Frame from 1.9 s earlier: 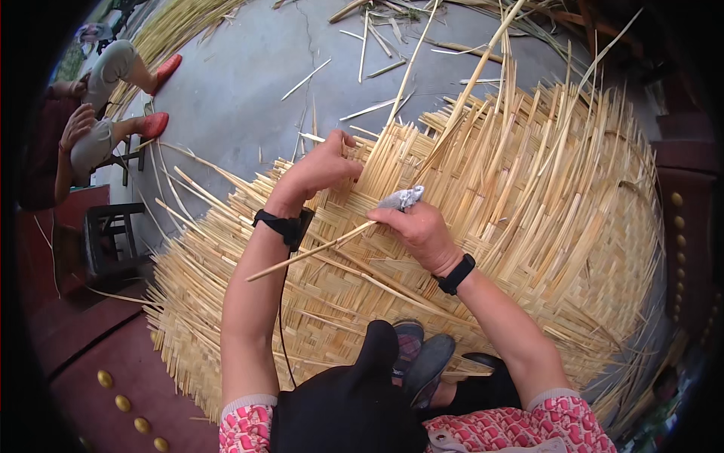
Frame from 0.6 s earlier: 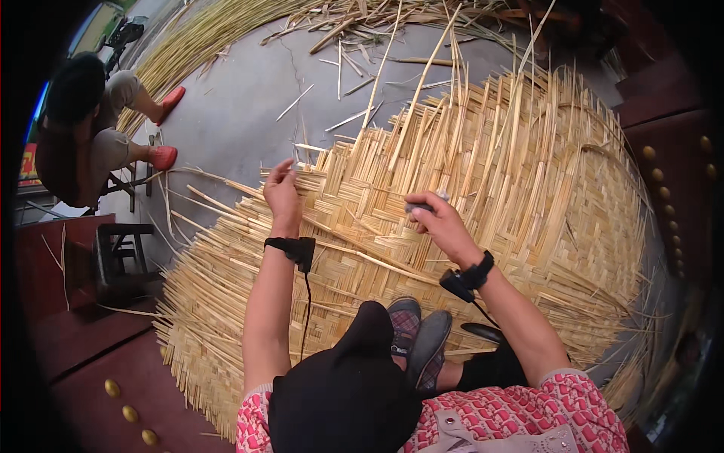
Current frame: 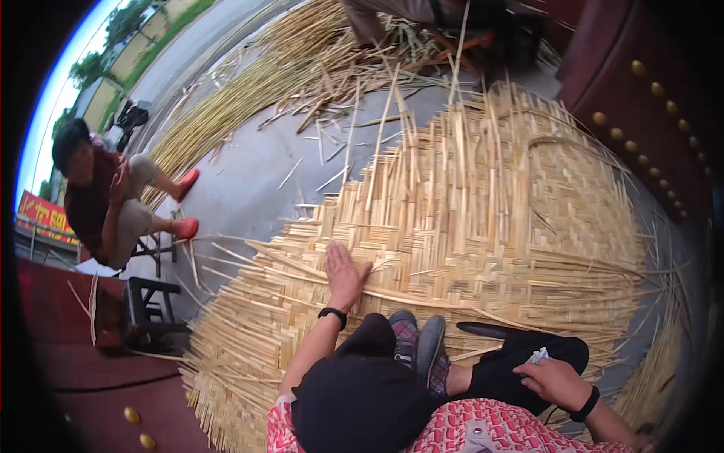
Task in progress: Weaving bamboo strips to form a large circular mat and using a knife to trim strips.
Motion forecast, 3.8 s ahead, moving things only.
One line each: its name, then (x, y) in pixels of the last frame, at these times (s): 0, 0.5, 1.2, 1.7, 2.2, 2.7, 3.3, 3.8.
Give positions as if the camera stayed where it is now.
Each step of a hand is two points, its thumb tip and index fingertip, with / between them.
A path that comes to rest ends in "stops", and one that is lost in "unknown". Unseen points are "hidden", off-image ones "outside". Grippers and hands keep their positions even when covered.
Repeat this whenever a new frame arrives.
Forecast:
left hand: (373, 262)/(342, 240) (371, 268)/(349, 243) (384, 264)/(359, 239) (381, 261)/(355, 239) (381, 264)/(353, 240) (379, 268)/(351, 244) (393, 291)/(397, 282) (391, 346)/(393, 333)
right hand: (528, 382)/(524, 371) (546, 383)/(547, 374) (551, 382)/(552, 373) (552, 375)/(553, 367) (547, 379)/(550, 370) (545, 385)/(550, 374) (520, 377)/(518, 369) (465, 325)/(464, 322)

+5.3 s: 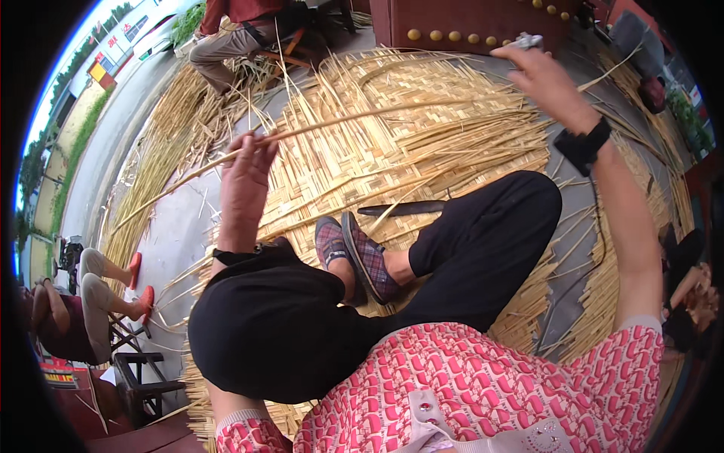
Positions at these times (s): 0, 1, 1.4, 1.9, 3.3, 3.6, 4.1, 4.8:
dark-bladed knife: (407, 208) (406, 215) (427, 200) (369, 162) (296, 121) (295, 123) (340, 162) (386, 262)
long split bamboo strip: (334, 120) (268, 149) (273, 129) (262, 77) (263, 73) (306, 32) (348, 116) (312, 201)
left hand: (245, 142)/(250, 133) (275, 162)/(277, 167) (287, 132)/(287, 146) (267, 77)/(270, 79) (275, 105)/(280, 106) (303, 95)/(305, 90) (309, 211)/(314, 221) (260, 216)/(261, 206)
right hand: (513, 72)/(498, 52) (437, 207)/(428, 203) (466, 201)/(461, 193) (400, 165)/(390, 162) (309, 124)/(304, 122) (315, 123)/(312, 122) (363, 164)/(357, 157) (373, 188)/(371, 184)

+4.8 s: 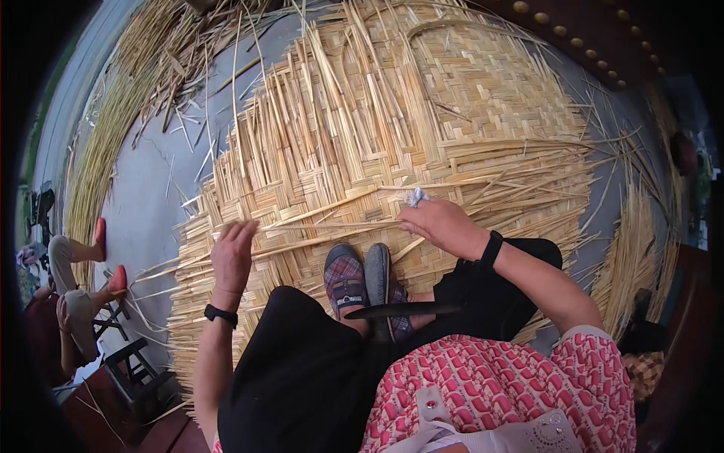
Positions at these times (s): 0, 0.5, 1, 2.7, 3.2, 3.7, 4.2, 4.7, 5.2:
long split bamboo strip: (328, 225) (316, 190) (266, 179) (431, 89) (321, 148) (253, 186) (235, 195) (265, 110) (239, 193)
left hand: (253, 230)/(255, 217) (294, 191)/(296, 187) (299, 171)/(299, 167) (334, 107)/(352, 116) (308, 116)/(301, 112) (275, 186)/(269, 171) (285, 158)/(287, 151) (309, 153)/(306, 149) (283, 171)/(274, 159)
right hand: (411, 225)/(407, 214) (373, 185)/(379, 185) (393, 194)/(397, 186) (419, 129)/(416, 130) (371, 134)/(365, 139) (348, 139)/(345, 123) (294, 150)/(290, 133) (322, 168)/(323, 164) (320, 164)/(318, 159)

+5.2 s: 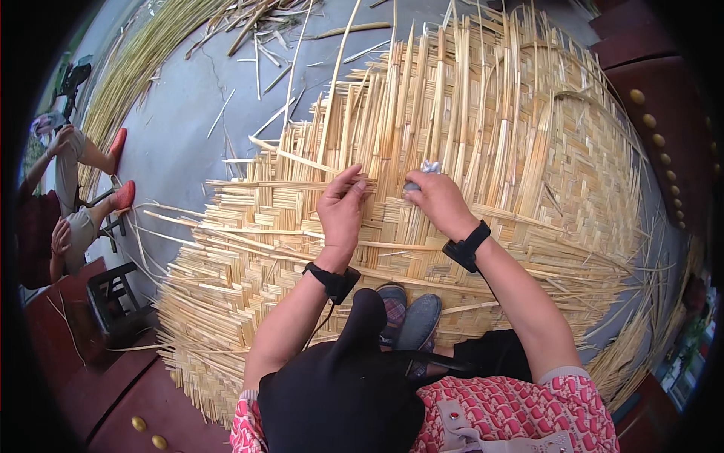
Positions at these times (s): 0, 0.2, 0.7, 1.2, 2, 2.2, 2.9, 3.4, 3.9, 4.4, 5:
long split bamboo strip: (305, 185) (284, 177) (281, 248) (291, 253) (288, 144) (284, 172) (246, 196) (280, 150) (266, 175) (266, 175) hidden
left hand: (366, 181)/(360, 161) (336, 184)/(334, 166) (326, 147)/(331, 140) (335, 166)/(330, 164) (341, 180)/(344, 148) (299, 176)/(296, 158) (279, 143)/(280, 144) (299, 157)/(299, 147) (271, 157)/(272, 143) (259, 172)/(261, 162) (337, 210)/(306, 173)
right hand: (409, 192)/(408, 182) (399, 178)/(404, 154) (371, 208)/(369, 201) (368, 211)/(363, 204) (358, 187)/(355, 174) (365, 175)/(359, 165) (314, 187)/(305, 183) (313, 183)/(315, 177) (320, 155)/(315, 145) (354, 220)/(356, 182) (502, 207)/(507, 207)

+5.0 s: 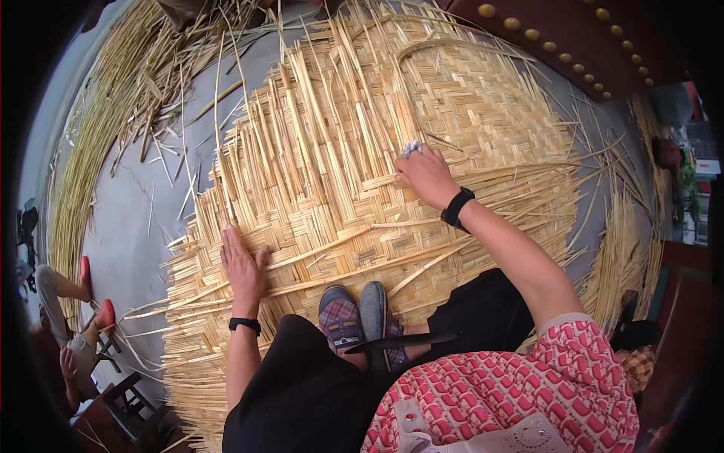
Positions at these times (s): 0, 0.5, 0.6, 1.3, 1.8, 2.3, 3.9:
dark-bladed knife: (400, 341) (400, 341) (400, 341) (400, 341) (400, 341) (400, 341) (419, 338)
left hand: (270, 245)/(234, 224) (398, 180)/(391, 162) (401, 155)/(403, 151) (401, 154)/(395, 150) (385, 146)/(389, 164) (388, 132)/(403, 154) (441, 325)/(438, 315)
right hand: (407, 175)/(411, 173) (409, 148)/(414, 170) (429, 107)/(426, 123) (418, 147)/(406, 133) (394, 138)/(402, 144) (404, 160)/(399, 150) (439, 247)/(440, 242)

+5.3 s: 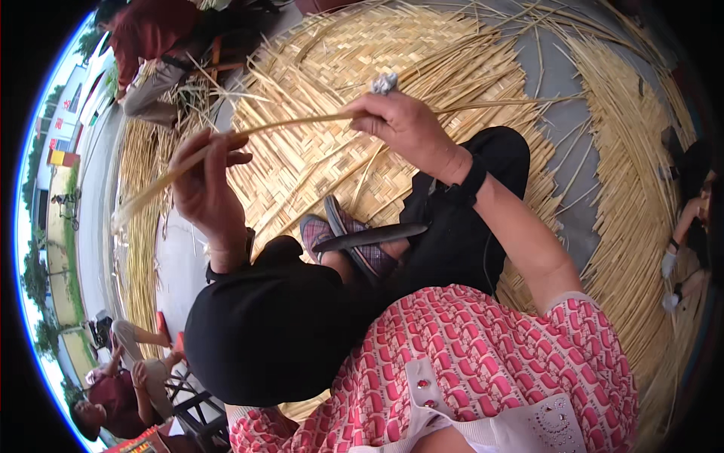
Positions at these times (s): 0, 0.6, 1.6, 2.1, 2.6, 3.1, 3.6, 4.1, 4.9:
long pale bamboo strip: (271, 126) (232, 193) (194, 216) (182, 154) (230, 171) (235, 127) (338, 50) (328, 47) (278, 167)
left hand: (221, 146)/(212, 128) (211, 203)/(211, 199) (181, 224)/(179, 221) (151, 177)/(152, 167) (269, 145)/(269, 145) (296, 133)/(296, 119) (313, 123)/(313, 124) (280, 106)/(297, 108) (196, 235)/(200, 234)
right hand: (351, 128)/(345, 111) (312, 161)/(304, 149) (279, 153)/(279, 145) (278, 104)/(279, 101) (305, 117)/(308, 114) (345, 67)/(344, 69) (347, 83)/(346, 83) (336, 82)/(332, 87) (355, 105)/(351, 104)

